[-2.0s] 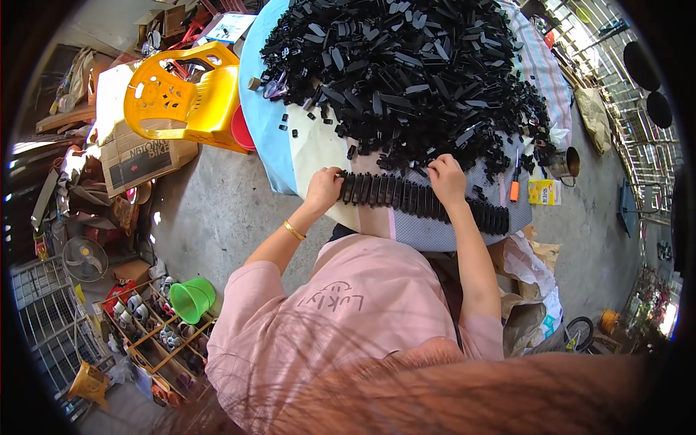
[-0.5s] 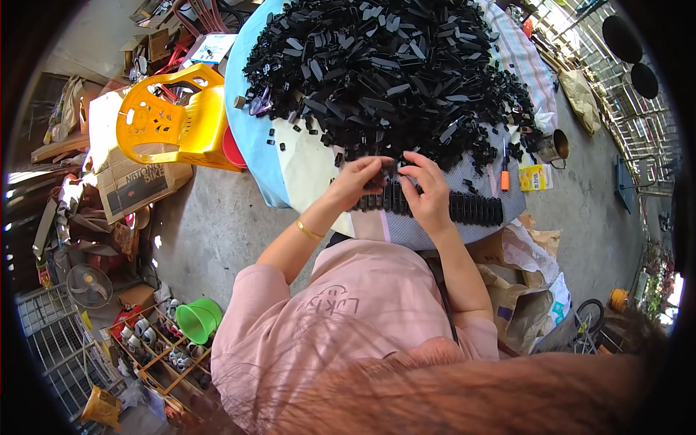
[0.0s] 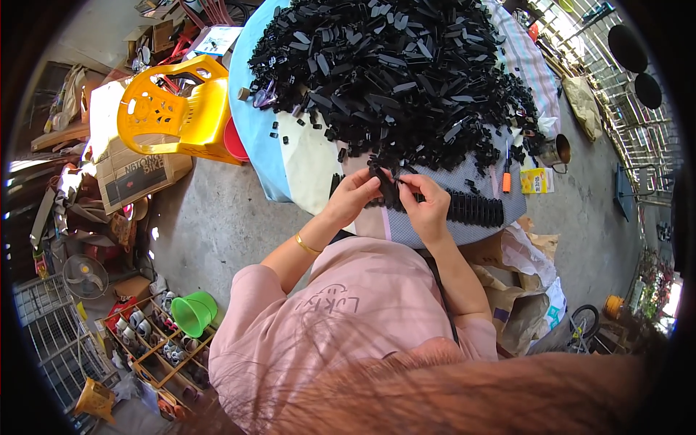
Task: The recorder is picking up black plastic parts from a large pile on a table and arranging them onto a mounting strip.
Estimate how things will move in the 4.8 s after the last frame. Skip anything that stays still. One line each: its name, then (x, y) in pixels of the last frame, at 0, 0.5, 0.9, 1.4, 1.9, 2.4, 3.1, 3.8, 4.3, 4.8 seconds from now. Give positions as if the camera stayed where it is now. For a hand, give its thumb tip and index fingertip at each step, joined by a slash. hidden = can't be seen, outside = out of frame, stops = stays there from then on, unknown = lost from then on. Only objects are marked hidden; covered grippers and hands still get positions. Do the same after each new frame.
black oblong plastic part: (384, 183) (382, 202) (364, 198) (328, 185) stops
black oblong plastic part: hidden hidden hidden hidden hidden (357, 123) (389, 190) (383, 197) (307, 181) (319, 182)
left hand: (375, 181)/(384, 173) (380, 193)/(390, 182) (363, 195)/(367, 180) (328, 183)/(327, 173) (356, 142)/(360, 126) (364, 129)/(359, 118) (387, 181)/(395, 168) (383, 180)/(392, 172) (308, 168)/(309, 165) (320, 172)/(317, 164)
right hand: (400, 186)/(403, 180) (393, 196)/(390, 184) (380, 203)/(374, 188) (432, 158)/(434, 155) (435, 153)/(436, 152) (441, 177)/(437, 172) (397, 181)/(397, 172) (388, 197)/(388, 181) (478, 172)/(478, 168) (474, 158)/(477, 154)

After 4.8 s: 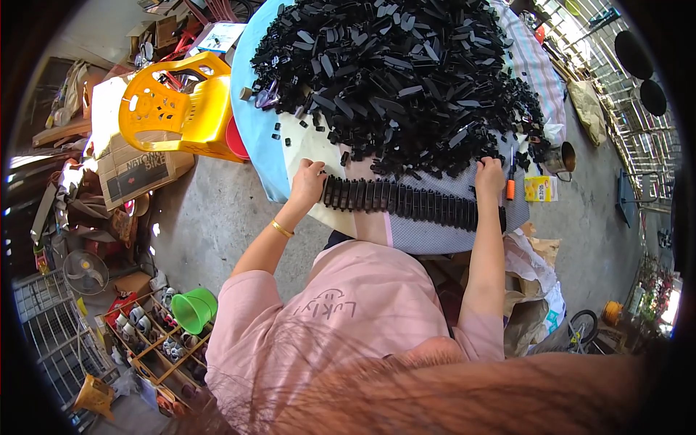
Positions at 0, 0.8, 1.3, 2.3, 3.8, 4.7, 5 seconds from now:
black oblong plastic part: hidden hidden (366, 153) (394, 197) (312, 178) (313, 183) (314, 185)
black oblong plastic part: hidden hidden hidden hidden hidden (346, 159) (380, 174)
left hand: (323, 175)/(320, 166) (360, 120)/(364, 109) (354, 132)/(375, 136) (392, 194)/(400, 179) (312, 169)/(311, 161) (338, 150)/(344, 138) (371, 168)/(382, 165)
right hand: (479, 163)/(482, 160) (456, 166)/(459, 161) (437, 166)/(438, 161) (409, 188)/(409, 182) (447, 162)/(449, 160) (445, 159)/(450, 166) (434, 150)/(432, 156)

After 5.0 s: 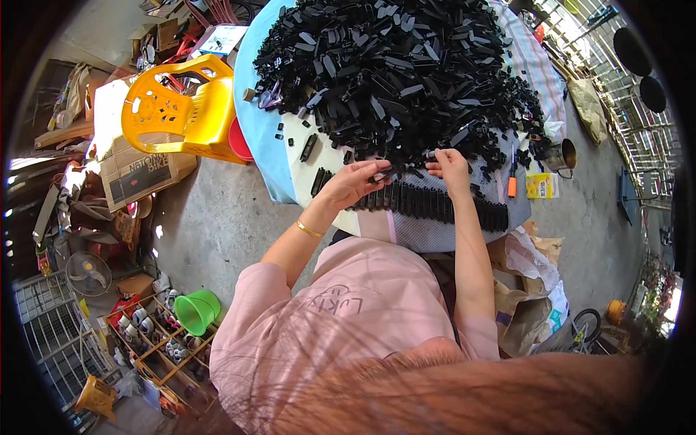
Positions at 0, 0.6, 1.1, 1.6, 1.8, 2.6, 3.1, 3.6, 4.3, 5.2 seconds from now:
black oblong plastic part: (382, 173) (404, 165) (400, 185) (396, 193) (395, 195) (311, 169) (308, 180) stops
black oblong plastic part: (309, 148) (309, 148) (309, 148) (309, 148) (309, 148) (309, 148) (309, 148) (341, 147) (565, 293) (575, 349)
left hand: (373, 166)/(384, 163) (402, 167)/(409, 159) (397, 186)/(404, 167) (396, 189)/(403, 170) (394, 195)/(403, 174) (317, 177)/(309, 159) (309, 181)/(304, 172) (306, 143)/(298, 139) (448, 221)/(456, 211) (475, 239)/(487, 229)
right hand: (435, 148)/(433, 154) (426, 154)/(425, 152) (410, 175)/(404, 168) (404, 183)/(408, 176) (402, 189)/(406, 182) (417, 179)/(418, 175) (432, 170)/(435, 165) (433, 170)/(439, 170) (460, 219)/(464, 212) (489, 247)/(492, 246)

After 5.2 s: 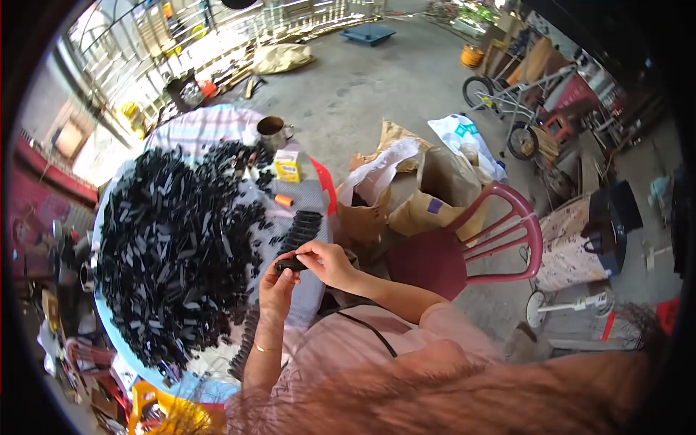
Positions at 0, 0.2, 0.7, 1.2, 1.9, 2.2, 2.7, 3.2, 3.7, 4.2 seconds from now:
black oblong plastic part: (290, 263) (316, 260) (313, 270) (274, 290) (227, 374) (232, 377) stops
left hand: (289, 270)/(287, 254) (307, 262)/(306, 249) (301, 262)/(303, 246) (278, 280)/(278, 265) (222, 365)/(218, 363) (233, 374)/(230, 372) (228, 369)/(222, 368) (211, 331)/(202, 328) (246, 312)/(236, 305) (236, 317)/(236, 305)
right hand: (300, 258)/(300, 254) (317, 255)/(316, 250) (313, 252)/(315, 248) (282, 274)/(276, 270) (261, 266)/(258, 261) (260, 262)/(253, 256) (260, 265)/(258, 260) (250, 283)/(250, 280) (229, 309)/(224, 306) (237, 309)/(232, 307)

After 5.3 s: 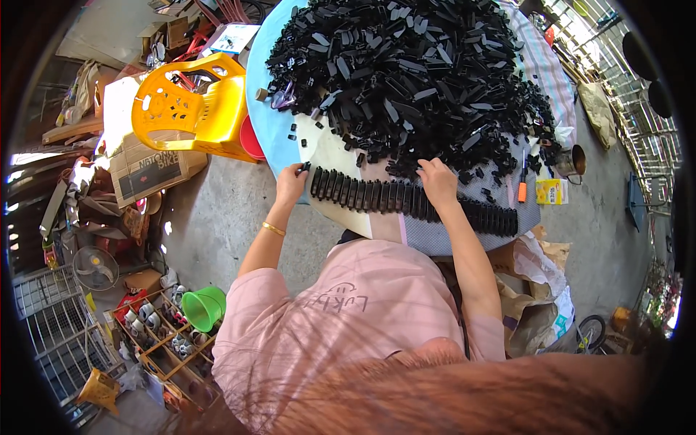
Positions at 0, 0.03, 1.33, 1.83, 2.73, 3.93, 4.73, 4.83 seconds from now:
black oblong plastic part: (302, 170) (304, 169) hidden (310, 182) stops
black oblong plastic part: hidden hidden (343, 136) (408, 186) (300, 157) hidden (304, 180) (304, 180)
left hand: (304, 172)/(300, 166) (305, 173)/(302, 166) (353, 139)/(345, 123) (403, 174)/(405, 157) (297, 160)/(295, 153) (349, 118)/(356, 108) (408, 172)/(421, 172) (414, 178)/(426, 173)
right hand: (418, 174)/(420, 165) (417, 172)/(418, 164) (437, 182)/(436, 176) (414, 173)/(415, 166) (442, 179)/(441, 175) (444, 166)/(442, 161) (434, 181)/(436, 173) (435, 183)/(438, 175)

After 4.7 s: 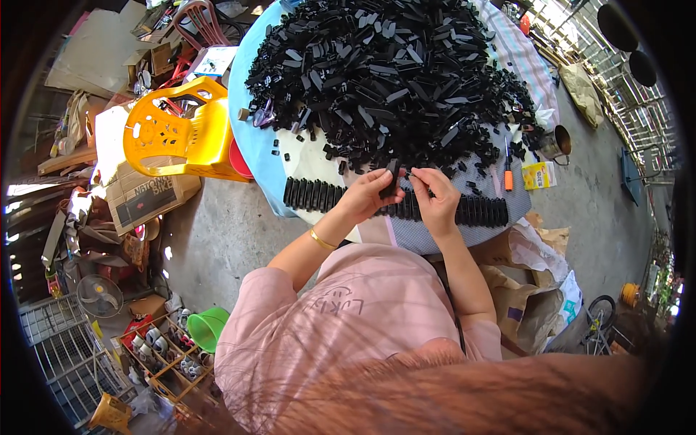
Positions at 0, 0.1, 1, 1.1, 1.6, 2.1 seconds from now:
black oblong plastic part: (390, 179) (397, 188) (419, 209) (431, 206) (514, 207) hidden
left hand: (387, 173)/(401, 172) (393, 178)/(405, 173) (420, 202)/(428, 202) (427, 197)/(436, 199) (324, 118)/(310, 118) (321, 122)/(308, 122)
right hand: (412, 178)/(414, 171) (414, 181)/(415, 173) (422, 215)/(427, 197) (428, 217)/(436, 197) (511, 212)/(517, 205) (493, 192)/(493, 187)

